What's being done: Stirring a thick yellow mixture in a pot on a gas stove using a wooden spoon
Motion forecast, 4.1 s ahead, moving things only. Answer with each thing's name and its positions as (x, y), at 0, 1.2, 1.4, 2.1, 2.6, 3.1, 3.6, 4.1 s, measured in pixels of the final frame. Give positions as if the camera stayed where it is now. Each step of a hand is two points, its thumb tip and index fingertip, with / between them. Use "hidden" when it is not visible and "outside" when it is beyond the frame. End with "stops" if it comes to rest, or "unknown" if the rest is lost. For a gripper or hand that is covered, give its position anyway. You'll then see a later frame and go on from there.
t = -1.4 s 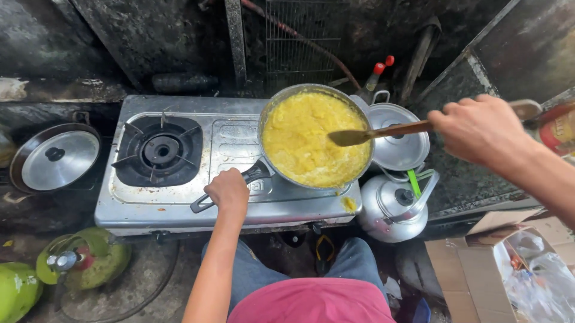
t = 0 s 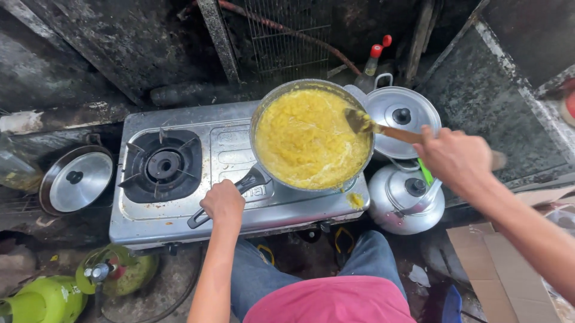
wooden spoon: (415, 138) (402, 150) (373, 168) (336, 170) (365, 179) (425, 165) (371, 149) (371, 165)
right hand: (413, 146)/(426, 125) (407, 158)/(417, 157) (377, 178)/(382, 168) (359, 187)/(362, 187) (382, 193)/(373, 198) (433, 167)/(454, 164) (370, 153)/(377, 149) (401, 173)/(404, 169)

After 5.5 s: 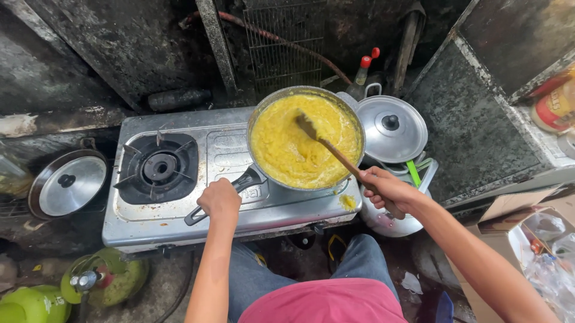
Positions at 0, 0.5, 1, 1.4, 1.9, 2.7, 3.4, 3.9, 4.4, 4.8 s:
wooden spoon: (346, 163) (414, 160) (363, 133) (358, 148) (370, 187) (318, 169) (349, 197) (296, 174) (329, 183) (371, 173)
right hand: (360, 173)/(363, 179) (422, 169)/(428, 157) (365, 137)/(368, 127) (381, 156)/(381, 146) (379, 194)/(379, 190) (333, 182)/(329, 177) (354, 206)/(350, 205) (302, 189)/(301, 181) (340, 187)/(332, 204) (394, 203)/(393, 184)

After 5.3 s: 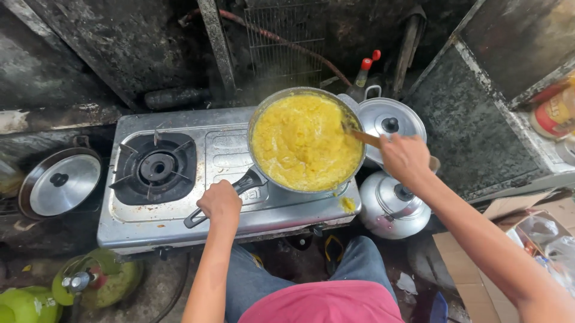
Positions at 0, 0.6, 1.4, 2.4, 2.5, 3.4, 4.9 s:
wooden spoon: (382, 144) (359, 156) (364, 164) (371, 149) (365, 151) (382, 154) (398, 141)
right hand: (388, 148)/(384, 142) (376, 165)/(378, 158) (365, 170)/(368, 168) (377, 158)/(383, 153) (368, 160)/(373, 155) (403, 170)/(405, 163) (412, 147)/(418, 143)

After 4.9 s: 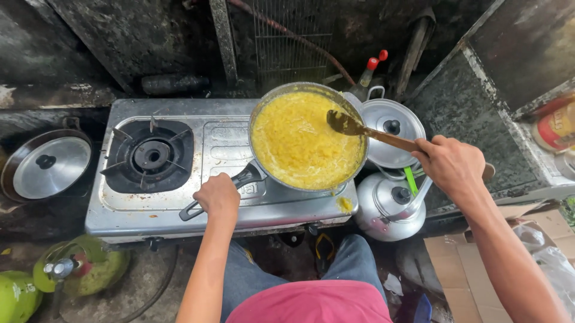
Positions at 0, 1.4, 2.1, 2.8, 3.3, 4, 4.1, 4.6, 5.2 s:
wooden spoon: (402, 144) (417, 162) (378, 173) (345, 170) (380, 172) (373, 128) (366, 127) (363, 137) (384, 106)
right hand: (416, 151)/(422, 147) (428, 167)/(435, 165) (374, 180)/(380, 178) (365, 176)/(371, 190) (402, 185)/(400, 179) (376, 133)/(374, 128) (366, 131)/(367, 126) (382, 140)/(379, 137) (386, 106)/(386, 106)

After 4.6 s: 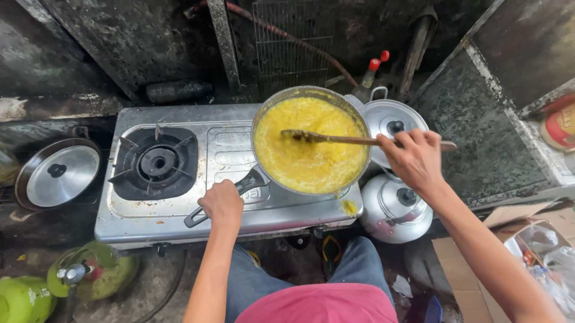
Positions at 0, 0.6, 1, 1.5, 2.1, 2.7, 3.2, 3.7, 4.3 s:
wooden spoon: (364, 141) (386, 108) (352, 114) (386, 139) (395, 128) (371, 153) (392, 160) (377, 168) (396, 203)
right hand: (384, 144)/(380, 141) (387, 108)/(388, 109) (354, 117)/(354, 112) (405, 139)/(401, 135) (395, 130)/(395, 128) (391, 161)/(388, 156) (391, 167)/(397, 160) (375, 171)/(379, 163) (400, 214)/(413, 199)

